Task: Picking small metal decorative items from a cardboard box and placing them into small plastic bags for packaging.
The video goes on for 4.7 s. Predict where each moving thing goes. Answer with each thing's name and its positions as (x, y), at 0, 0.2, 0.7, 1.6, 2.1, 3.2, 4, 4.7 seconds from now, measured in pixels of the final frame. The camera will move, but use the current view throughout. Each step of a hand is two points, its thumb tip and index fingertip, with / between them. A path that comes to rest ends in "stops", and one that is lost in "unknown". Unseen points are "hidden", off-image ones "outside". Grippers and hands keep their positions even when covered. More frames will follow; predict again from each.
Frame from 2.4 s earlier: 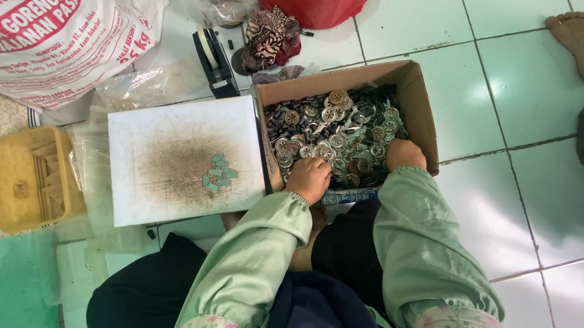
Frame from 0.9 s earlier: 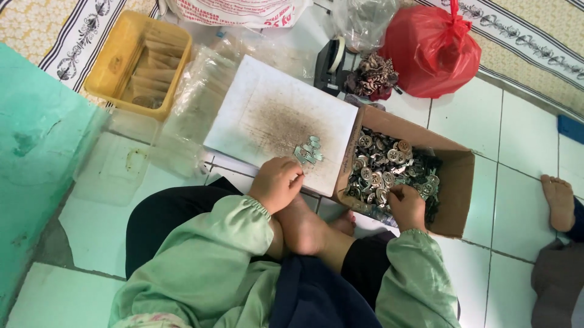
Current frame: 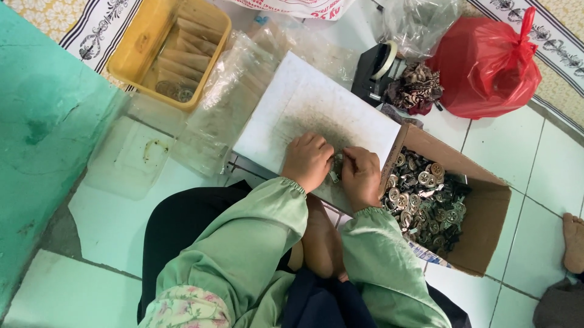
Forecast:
small flat metal piece: hidden hidden hidden hidden hidden (417, 229) (347, 184) hidden
left hand: (330, 156)/(328, 155) (334, 157)/(332, 156) (375, 217)/(380, 213) (393, 236)/(393, 232) (398, 236)/(396, 232) (405, 239)/(402, 237) (336, 185)/(335, 181) (369, 219)/(365, 218)
right hand: (347, 157)/(345, 149) (354, 165)/(353, 158) (449, 237)/(453, 230) (422, 240)/(415, 234) (436, 238)/(431, 229) (418, 231)/(415, 226) (351, 187)/(351, 184) (388, 233)/(385, 228)

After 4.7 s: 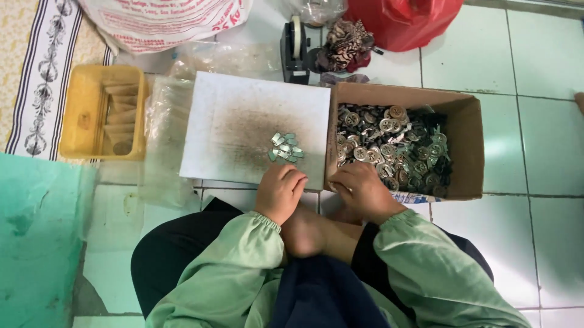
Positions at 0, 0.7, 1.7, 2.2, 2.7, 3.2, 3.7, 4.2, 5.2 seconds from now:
small flat metal piece: hidden hidden hidden hidden hidden (278, 177) (272, 148) hidden hidden
small flat metal piece: hidden hidden hidden hidden hidden (322, 167) (286, 147) hidden hidden
left hand: (306, 177)/(304, 178) (384, 192)/(375, 188) (374, 179)/(373, 181) (372, 186)/(366, 188) (373, 183)/(372, 181) (273, 183)/(274, 180) (267, 150)/(268, 147) (273, 158)/(270, 148) (331, 199)/(319, 201)
right hand: (338, 184)/(332, 180) (405, 171)/(402, 162) (400, 172)/(397, 164) (414, 178)/(415, 175) (413, 170)/(413, 168) (326, 171)/(324, 166) (290, 150)/(286, 146) (304, 147)/(299, 132) (406, 169)/(402, 162)

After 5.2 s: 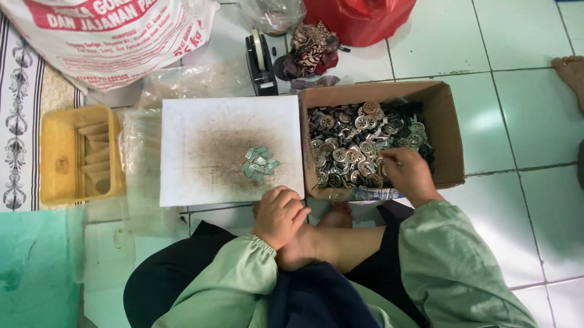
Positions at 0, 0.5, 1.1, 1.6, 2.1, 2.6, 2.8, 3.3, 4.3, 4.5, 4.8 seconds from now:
small flat metal piece: hidden hidden hidden hidden hidden hidden hidden (380, 143) (299, 169) (280, 162) (278, 159)
left hand: (312, 206)/(301, 211) (362, 178)/(358, 169) (350, 177)/(351, 166) (351, 176)/(351, 167) (352, 177)/(352, 168) (353, 177)/(351, 169) (353, 177)/(351, 170) (352, 164)/(355, 161) (275, 183)/(271, 176) (266, 175)/(264, 172) (270, 169)/(263, 162)
right hand: (388, 163)/(384, 155) (383, 153)/(389, 142) (382, 153)/(384, 146) (384, 153)/(384, 145) (381, 153)/(381, 149) (381, 152)/(378, 143) (381, 151)/(379, 145) (389, 156)/(385, 150) (307, 173)/(307, 169) (285, 169)/(283, 164) (286, 168)/(281, 162)

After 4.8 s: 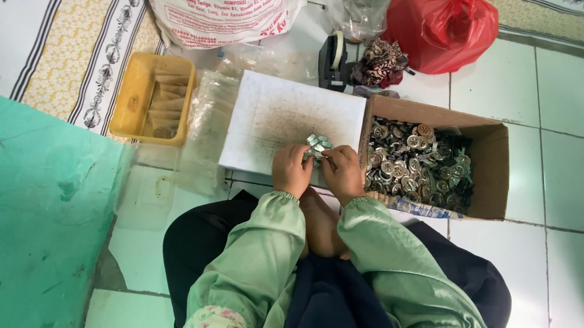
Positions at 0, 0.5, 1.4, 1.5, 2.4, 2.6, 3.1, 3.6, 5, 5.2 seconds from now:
left hand: (312, 157)/(308, 149) (384, 202)/(382, 199) (402, 225)/(396, 223) (404, 224)/(397, 224) (401, 198)/(400, 188) (402, 192)/(400, 183) (395, 193)/(393, 192) (392, 196)/(390, 198) stops
right hand: (325, 160)/(323, 153) (433, 185)/(427, 179) (445, 193)/(438, 188) (434, 192)/(429, 188) (412, 188)/(413, 184) (407, 188)/(405, 185) (420, 198)/(415, 197) (410, 205)/(411, 206) (418, 204)/(416, 201) (417, 200)/(416, 198)

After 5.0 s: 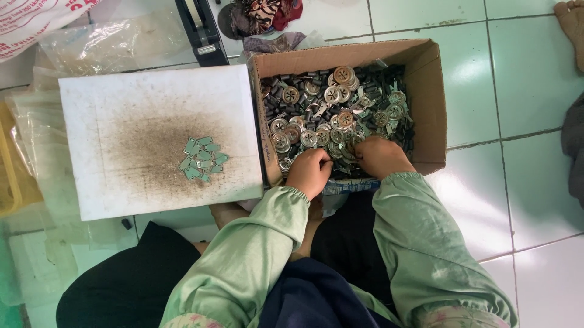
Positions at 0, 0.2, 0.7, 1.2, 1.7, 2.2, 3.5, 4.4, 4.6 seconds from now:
small flat metal piece: hidden hidden (281, 177) (195, 152) hidden hidden hidden hidden hidden
small flat metal piece: hidden hidden (300, 151) (215, 144) hidden hidden hidden hidden hidden
small clear plastic bag: hidden hidden hidden hidden hidden hidden (96, 122) (85, 186) (99, 201)
left hand: (329, 163)/(327, 162) (330, 163)/(330, 162) (276, 184)/(275, 176) (195, 162)/(193, 158) (192, 155)/(195, 148) (203, 170)/(202, 169) (11, 210)/(33, 179) (104, 181)/(139, 172) (109, 183)/(127, 174)
right hand: (362, 160)/(360, 155) (360, 156)/(360, 152) (306, 156)/(303, 148) (221, 145)/(219, 141) (240, 136)/(225, 122) (248, 160)/(245, 142) (112, 134)/(118, 118) (110, 191)/(119, 195) (145, 203)/(148, 209)

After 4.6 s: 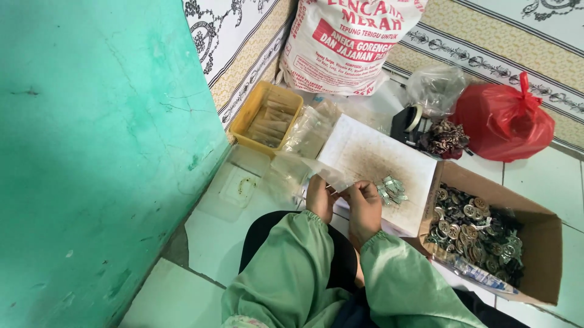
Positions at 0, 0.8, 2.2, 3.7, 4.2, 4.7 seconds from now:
small clear plastic bag: (315, 173) (388, 221) (485, 224) (453, 209) (440, 213) hidden
left hand: (325, 168)/(329, 171) (371, 202)/(368, 193) (461, 222)/(452, 217) (461, 176)/(449, 187) (419, 192)/(410, 200) (461, 244)/(466, 233)
right hand: (349, 186)/(353, 189) (441, 241)/(440, 232) (513, 222)/(525, 213) (469, 231)/(463, 232) (467, 228)/(465, 228) (447, 241)/(450, 241)

